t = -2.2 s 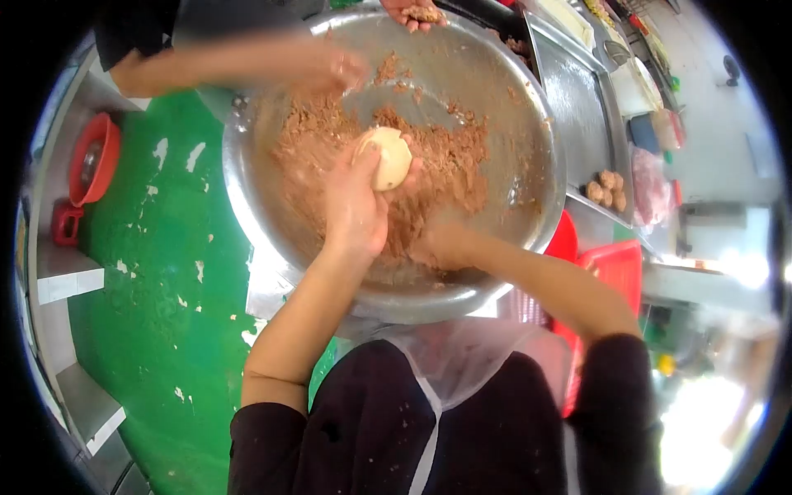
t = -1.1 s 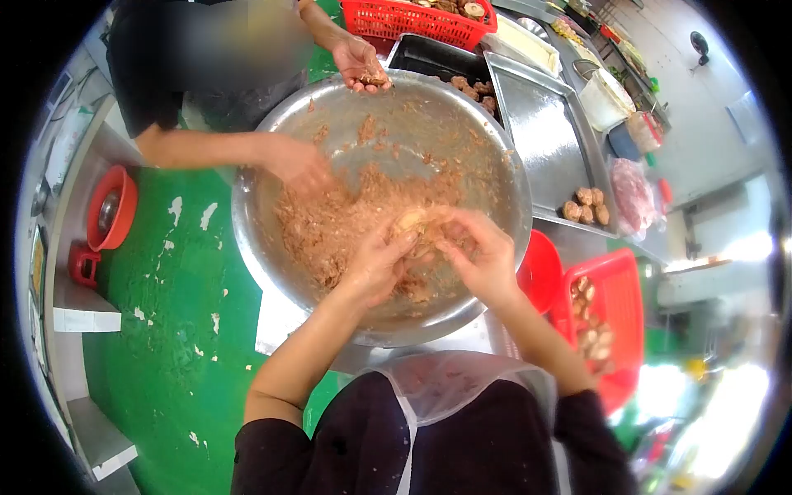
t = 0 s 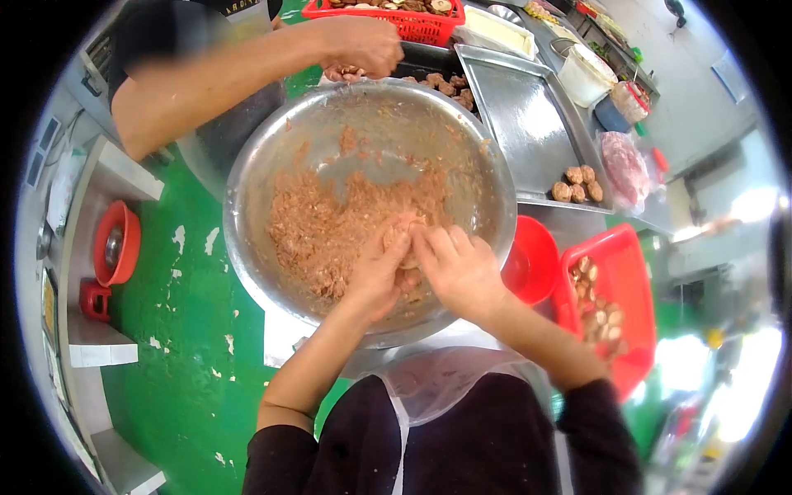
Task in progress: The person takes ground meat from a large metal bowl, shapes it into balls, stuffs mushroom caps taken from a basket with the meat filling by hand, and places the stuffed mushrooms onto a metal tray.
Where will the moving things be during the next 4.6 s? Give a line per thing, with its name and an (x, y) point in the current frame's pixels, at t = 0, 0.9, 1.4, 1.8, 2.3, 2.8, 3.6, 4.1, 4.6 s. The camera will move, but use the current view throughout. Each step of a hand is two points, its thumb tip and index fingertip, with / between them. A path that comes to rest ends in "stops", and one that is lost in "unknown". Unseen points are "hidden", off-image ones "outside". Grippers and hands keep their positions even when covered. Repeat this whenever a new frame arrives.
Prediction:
large mushroom cap with meat filling: (410, 251) (419, 271) (420, 273) (416, 264) (425, 271) (432, 264) (426, 285) (522, 246) (577, 222)
left hand: (398, 228)/(411, 218) (396, 239)/(416, 237) (401, 236)/(421, 235) (387, 238)/(423, 233) (385, 242)/(430, 237) (391, 245)/(429, 235) (399, 253)/(439, 241) (484, 254)/(508, 245) (572, 193)/(579, 213)
right hand: (430, 265)/(423, 233) (425, 258)/(421, 246) (422, 252)/(417, 226) (422, 269)/(414, 233) (428, 277)/(421, 246) (516, 231)/(488, 200) (425, 271)/(418, 246) (497, 274)/(497, 244) (649, 238)/(637, 224)

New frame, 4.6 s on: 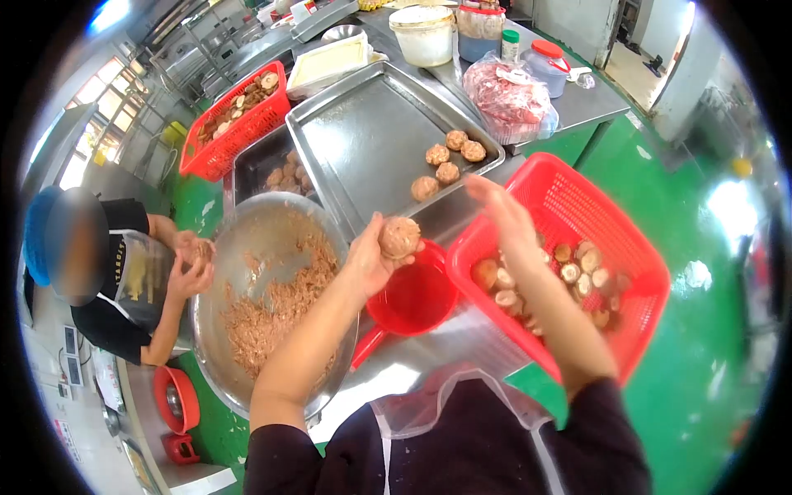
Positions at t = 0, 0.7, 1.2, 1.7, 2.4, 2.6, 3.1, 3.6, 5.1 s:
large mushroom cap with meat filling: (398, 238) (434, 129) (438, 123) stops
pale mushroom cap: hidden hidden hidden hidden hidden hidden (566, 304) (511, 299) hidden
left hand: (376, 212)/(407, 220) (437, 113)/(437, 119) (430, 112)/(422, 109) (503, 222)/(510, 220) (502, 297)/(510, 287) (505, 298)/(512, 288) (521, 306)/(529, 291) (514, 296)/(517, 285) (225, 357)/(226, 347)
right hand: (489, 192)/(474, 181) (579, 268)/(574, 264) (613, 276)/(611, 273) (555, 302)/(552, 296) (600, 320)/(605, 317) (589, 310)/(591, 300) (565, 312)/(558, 311) (611, 293)/(610, 293) (308, 330)/(308, 327)

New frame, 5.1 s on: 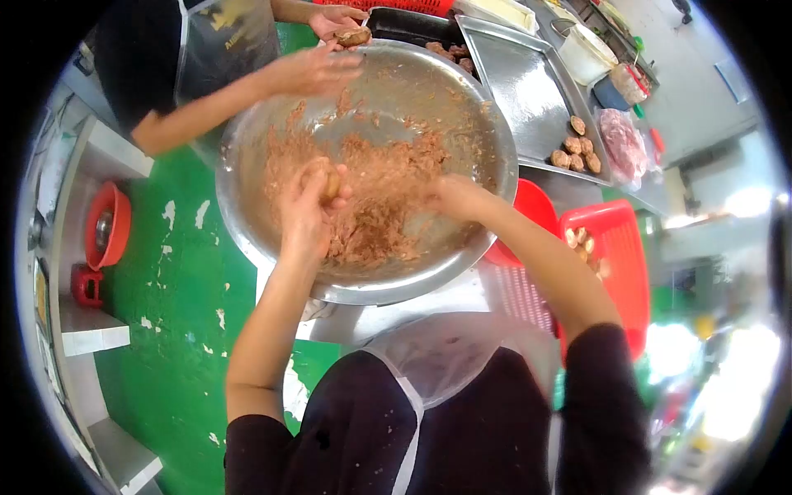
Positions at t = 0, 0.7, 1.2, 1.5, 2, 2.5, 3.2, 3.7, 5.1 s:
small mushroom cap with meat filling: (327, 184) (346, 190) (390, 203) (396, 199) (407, 200) (416, 202) (415, 223) (429, 211) hidden
left hand: (322, 172)/(326, 161) (320, 178)/(345, 170) (375, 190)/(393, 189) (384, 184)/(403, 176) (387, 190)/(407, 183) (392, 190)/(415, 177) (388, 199)/(430, 198) (379, 192)/(426, 188) (583, 253)/(582, 274)
right hand: (430, 204)/(423, 201) (416, 257)/(412, 253) (414, 198)/(405, 180) (408, 200)/(406, 185) (423, 203)/(419, 187) (443, 193)/(444, 179) (418, 222)/(415, 203) (443, 198)/(435, 179) (600, 301)/(615, 271)

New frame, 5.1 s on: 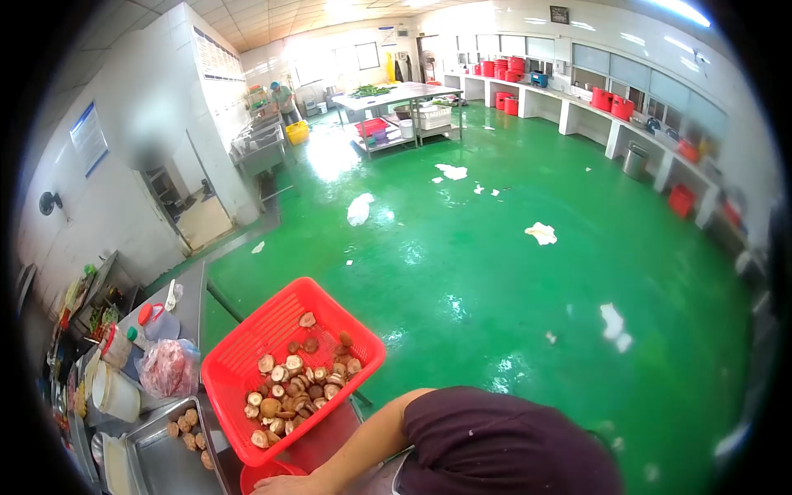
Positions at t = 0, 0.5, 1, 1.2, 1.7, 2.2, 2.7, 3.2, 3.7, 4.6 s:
small mushroom cap with meat filling: hidden hidden hidden outside outside outside (188, 484) (197, 458) stops

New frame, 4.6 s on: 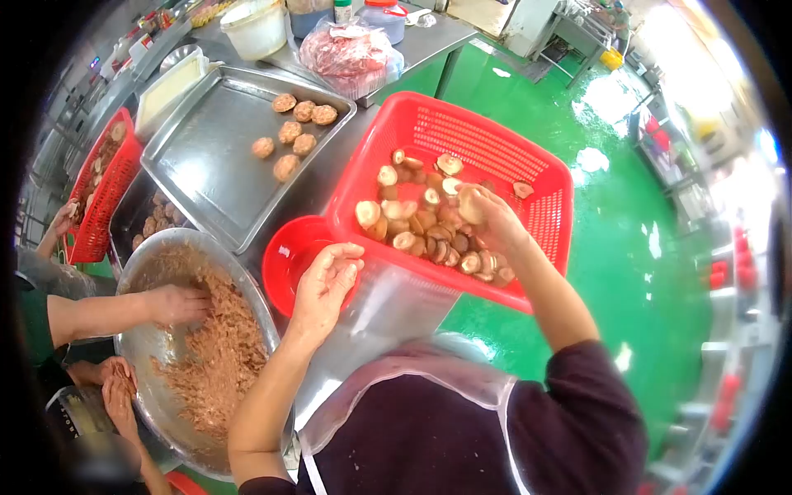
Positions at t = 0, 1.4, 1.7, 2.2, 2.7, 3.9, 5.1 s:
brown mushroom cap with meat filling: (470, 205) (386, 210) (309, 290) (189, 438) (189, 441) (209, 420) (213, 428)
left hand: (353, 268)/(355, 249) (344, 224)/(358, 218) (297, 282)/(307, 264) (184, 435)/(179, 427) (183, 440)/(179, 432) (211, 421)/(202, 401) (205, 427)/(201, 405)
right hand: (473, 192)/(458, 190) (401, 219)/(398, 207) (345, 279)/(333, 273) (238, 379)/(233, 380) (270, 380)/(264, 380) (203, 421)/(198, 417) (206, 430)/(185, 421)

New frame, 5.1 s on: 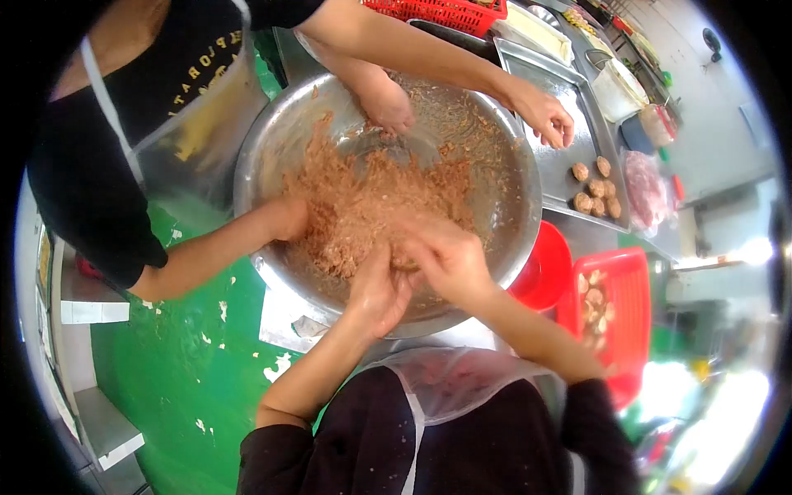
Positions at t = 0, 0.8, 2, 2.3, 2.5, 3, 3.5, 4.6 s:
brown mushroom cap with meat filling: (405, 254) (410, 253) (433, 268) (448, 273) (475, 282) (561, 281) (607, 254) (596, 199)
left hand: (379, 237)/(407, 223) (385, 225)/(411, 208) (397, 236)/(435, 231) (418, 241)/(454, 238) (451, 251)/(481, 249) (541, 254)/(568, 266) (591, 224)/(600, 242) (604, 187)/(600, 197)
right hand: (412, 249)/(409, 215) (410, 278)/(430, 220) (447, 288)/(438, 250) (477, 292)/(471, 249) (490, 310)/(492, 260) (559, 325)/(579, 279) (605, 298)/(622, 266) (629, 304)/(631, 293)

